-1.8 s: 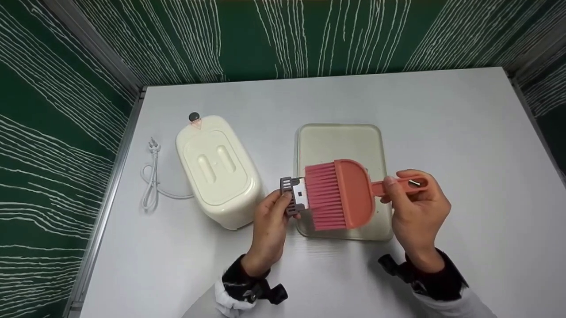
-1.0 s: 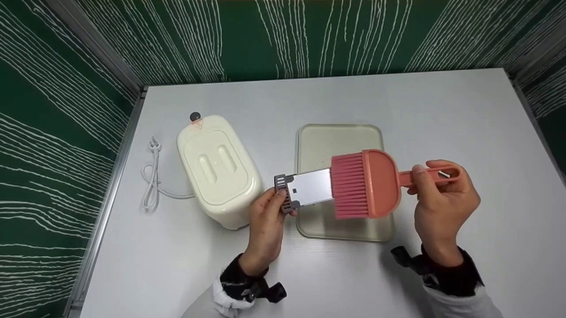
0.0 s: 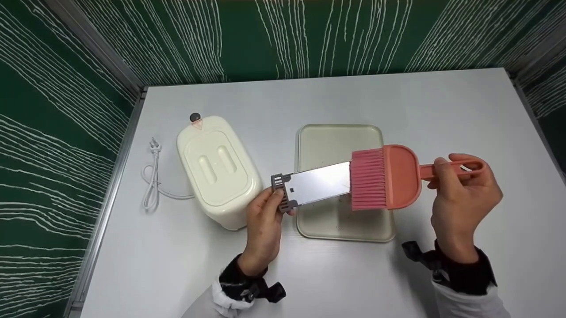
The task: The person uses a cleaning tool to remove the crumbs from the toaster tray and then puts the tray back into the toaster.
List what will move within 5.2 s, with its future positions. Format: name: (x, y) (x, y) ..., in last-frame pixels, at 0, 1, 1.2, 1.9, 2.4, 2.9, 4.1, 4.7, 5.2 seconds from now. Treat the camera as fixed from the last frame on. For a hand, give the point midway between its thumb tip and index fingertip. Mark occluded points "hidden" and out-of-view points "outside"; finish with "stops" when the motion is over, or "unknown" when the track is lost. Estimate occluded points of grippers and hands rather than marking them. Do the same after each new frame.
pink hand brush: (400, 177) (404, 182) (405, 183) (395, 177) (359, 191) (355, 194) (395, 178) (405, 177) (406, 183)
metal toaster crumb tray: (316, 185) (312, 180) (312, 180) (316, 182) (301, 193) (297, 196) (317, 185) stops
left hand: (298, 188) (293, 186) (294, 186) (301, 188) (308, 191) (311, 193) (300, 188) stops
right hand: (455, 158) (458, 160) (460, 162) (453, 163) (411, 175) (403, 177) (449, 159) (461, 158) (459, 160)

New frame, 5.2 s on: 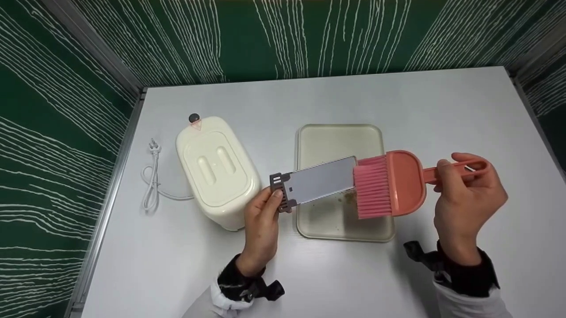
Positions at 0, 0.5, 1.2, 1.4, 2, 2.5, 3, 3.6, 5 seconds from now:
pink hand brush: (405, 182) (404, 184) (404, 189) (406, 188) (396, 173) (399, 179) (405, 191) (403, 184) (424, 168)
right hand: (459, 158) (457, 158) (455, 160) (456, 160) (453, 156) (452, 157) (453, 161) (454, 159) (470, 165)

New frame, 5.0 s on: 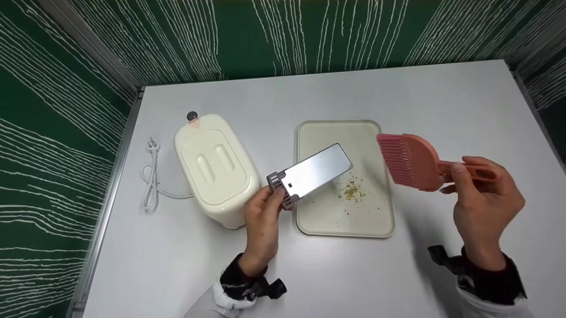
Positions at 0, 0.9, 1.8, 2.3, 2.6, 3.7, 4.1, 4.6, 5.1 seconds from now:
pink hand brush: (424, 164) (454, 163) (454, 172) stops
metal toaster crumb tray: (311, 174) (311, 173) (309, 172) (310, 174) (312, 173) (322, 171) (329, 171) (337, 176) (336, 174)
left hand: (296, 185) (295, 185) (294, 185) (296, 184) (298, 185) (323, 205) (332, 210) (338, 216) (316, 204)
right hand: (469, 161) (470, 181) (469, 192) (471, 196) (471, 198) (381, 193) (352, 208) (347, 216) (355, 213)

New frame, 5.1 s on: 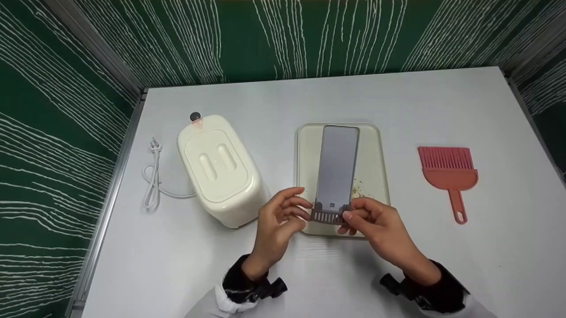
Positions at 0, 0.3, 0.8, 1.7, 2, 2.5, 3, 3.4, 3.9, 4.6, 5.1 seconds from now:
metal toaster crumb tray: (336, 174) (333, 181) (315, 205) (292, 244) (287, 251) (277, 253) (270, 251) (266, 246) (262, 241) (259, 236) (257, 234)
left hand: (316, 203) (286, 192) (241, 170) (235, 174) stops
right hand: (354, 213) (356, 217) (345, 233) (325, 263) (320, 267) (310, 267) (303, 265) (299, 263) (292, 256) (286, 246) (282, 239)

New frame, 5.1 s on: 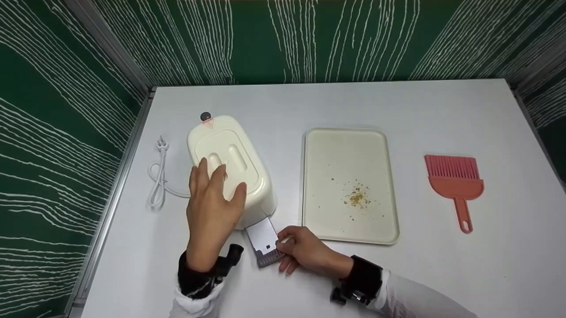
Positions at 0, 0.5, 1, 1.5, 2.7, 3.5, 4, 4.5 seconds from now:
right hand: (288, 243) (285, 236) (282, 233) (280, 229) (278, 222) stops

